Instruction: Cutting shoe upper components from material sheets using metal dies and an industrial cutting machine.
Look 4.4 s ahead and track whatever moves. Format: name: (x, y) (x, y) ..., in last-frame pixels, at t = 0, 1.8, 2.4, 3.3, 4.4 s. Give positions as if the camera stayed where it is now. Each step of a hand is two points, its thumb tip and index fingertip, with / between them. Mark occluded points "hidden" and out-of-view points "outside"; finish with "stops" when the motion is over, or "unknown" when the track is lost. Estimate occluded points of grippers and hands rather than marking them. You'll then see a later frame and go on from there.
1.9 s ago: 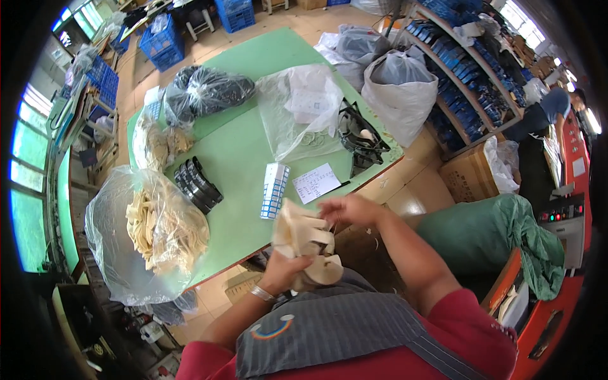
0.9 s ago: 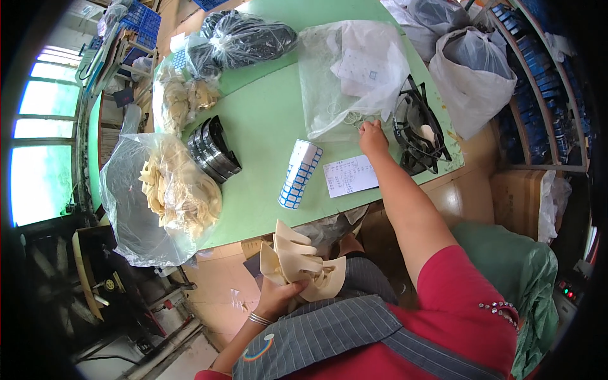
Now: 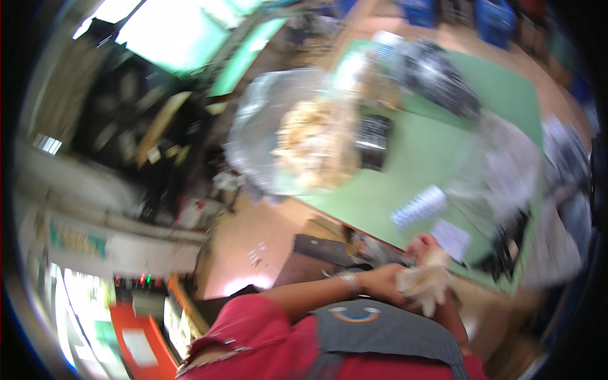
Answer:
bundle of cream cut shoe pieces: (425, 281) (282, 235) (305, 205) (341, 209) (305, 101)
thin rubber band: hidden (281, 247) (295, 215) hidden hidden
left hand: (408, 307)/(421, 293) (285, 235)/(288, 221) (302, 207)/(317, 203) (317, 208)/(330, 192) (315, 137)/(311, 128)
right hand: (415, 239)/(412, 239) (274, 260)/(282, 251) (290, 244)/(307, 216) (344, 200)/(334, 201) (341, 242)/(352, 243)

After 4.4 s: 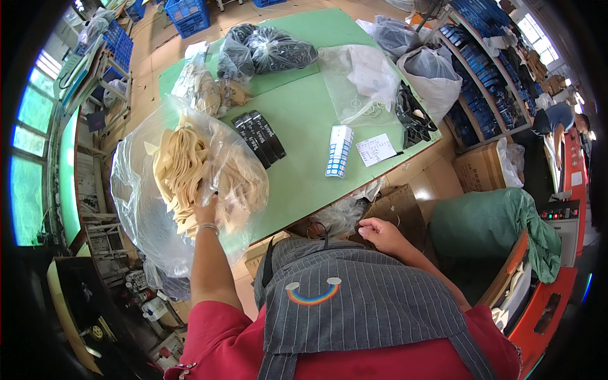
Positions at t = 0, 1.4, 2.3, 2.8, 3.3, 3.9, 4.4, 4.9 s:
large clear bag of cream pieces: (195, 180) (228, 185) (220, 214) (235, 207) (245, 199) (258, 186) (253, 190) (251, 183)
left hand: (225, 186)/(210, 183) (154, 199)/(157, 195) (92, 249)/(88, 226) (76, 251)/(76, 233) (255, 258)/(236, 216) (245, 199)/(255, 200) (260, 196)/(249, 188) (259, 183)/(257, 179)
right hand: (364, 232)/(364, 225) (335, 218)/(336, 215) (350, 191)/(345, 170) (351, 206)/(349, 199) (254, 303)/(247, 294) (266, 243)/(259, 184) (250, 224)/(247, 187) (255, 221)/(246, 191)

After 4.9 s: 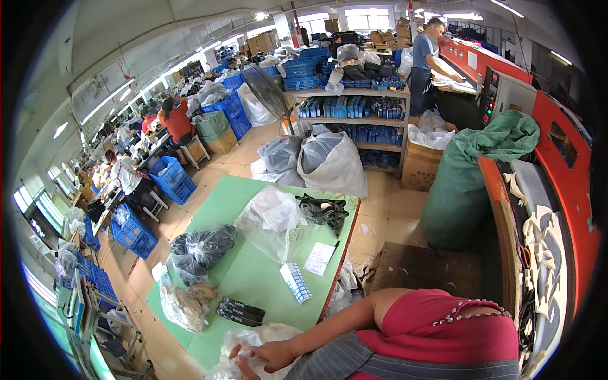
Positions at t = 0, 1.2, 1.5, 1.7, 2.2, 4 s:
large clear bag of cream pieces: (258, 350) (255, 362) (267, 364) (256, 357) (255, 357) (274, 363)
left hand: (250, 349)/(251, 347) outside/(217, 355) (239, 360)/(234, 355) (289, 364)/(270, 350) (259, 360)/(269, 356) outside
right hand: (264, 369)/(248, 357) outside (238, 359)/(241, 357) outside/(254, 379) outside/(257, 376) (307, 291)/(308, 290)

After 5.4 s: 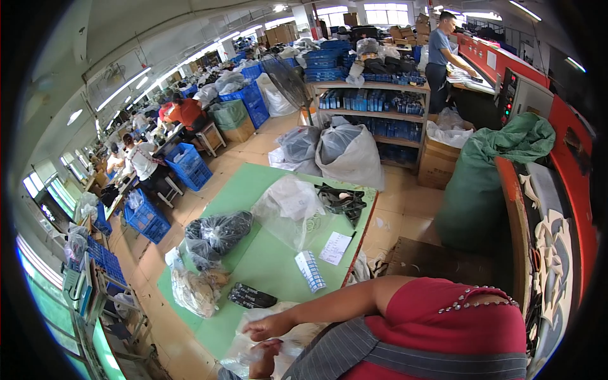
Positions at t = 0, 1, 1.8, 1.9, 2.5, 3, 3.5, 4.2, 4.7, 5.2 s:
large clear bag of cream pieces: (271, 340) (284, 335) (278, 343) (278, 343) (278, 343) (278, 343) (278, 343) (300, 342) (291, 353) (292, 352)
sheet of blue-and-white labels: (310, 271) (310, 271) (278, 309) (278, 316) (298, 314) (313, 311) (329, 306) (326, 273) stops
small blue-edged label sticker: hidden hidden hidden hidden hidden hidden (335, 272) (317, 289) (303, 322) (288, 356)
left hand: (273, 346)/(278, 344) (267, 357)/(263, 356) (273, 326)/(266, 319) (274, 321)/(268, 315) (298, 309)/(293, 305) (310, 307)/(305, 302) (308, 306)/(305, 300) (261, 347)/(262, 358) (286, 358)/(285, 355) (290, 365)/(287, 359)
right hand: (252, 340)/(243, 333) (286, 299)/(289, 298) (307, 314)/(291, 298) (312, 322)/(294, 304) (306, 304)/(301, 299) (318, 290)/(317, 294) (335, 269)/(334, 292) (314, 288)/(314, 286) (276, 349)/(274, 345) (266, 335)/(255, 327)

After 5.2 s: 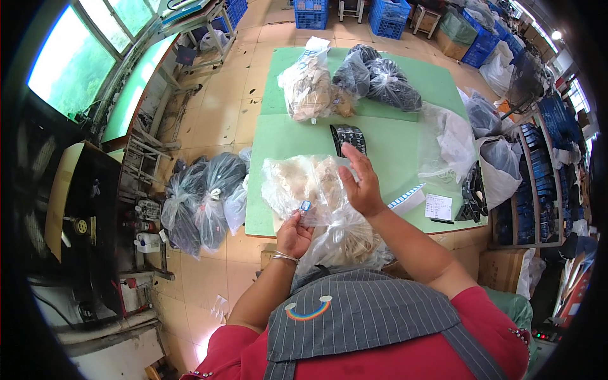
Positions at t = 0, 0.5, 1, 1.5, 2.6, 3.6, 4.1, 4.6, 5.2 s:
large clear bag of cream pieces: (318, 209) (317, 202) (271, 78) (308, 68) (316, 74) stops
small blue-edged label sticker: (306, 205) (279, 188) hidden hidden hidden hidden hidden hidden hidden
left hand: (297, 213)/(301, 206) (267, 196)/(276, 188) outside (267, 51)/(266, 50) (292, 176)/(292, 174) (316, 282)/(315, 281) (328, 288)/(323, 287) (320, 235)/(316, 235) (356, 141)/(348, 120)
right hand: (337, 176)/(338, 159) (353, 236)/(352, 223) (400, 288)/(405, 280) outside outside (464, 184)/(473, 181) (466, 188)/(475, 183) (464, 241)/(477, 231) (421, 349)/(439, 342)

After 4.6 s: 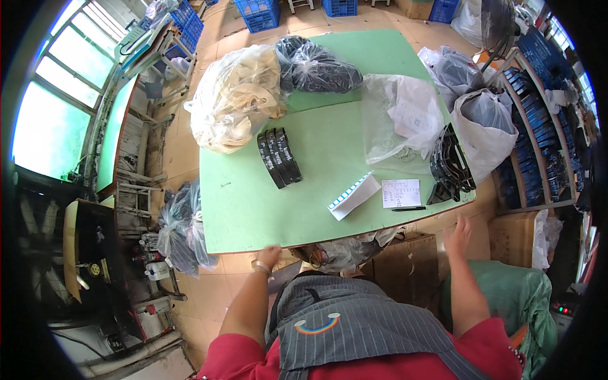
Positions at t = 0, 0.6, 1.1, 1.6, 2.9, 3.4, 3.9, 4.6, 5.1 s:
curved black metal cutting die: (269, 161) (276, 150) (262, 152) (256, 150) (260, 150) (254, 152) (304, 185) stops
pair of curved black cutting dies: (284, 156) (290, 147) (277, 159) (270, 155) (275, 159) stops
left hand: (286, 244)/(285, 244) (300, 146)/(290, 126) (277, 175)/(285, 151) (290, 184)/(296, 163) (264, 150)/(259, 152) (246, 163)/(245, 162) (293, 196)/(291, 201) (302, 191)/(299, 195) (342, 199)/(336, 179)
right hand: (449, 234)/(464, 221) (399, 358)/(419, 351) outside outside unknown

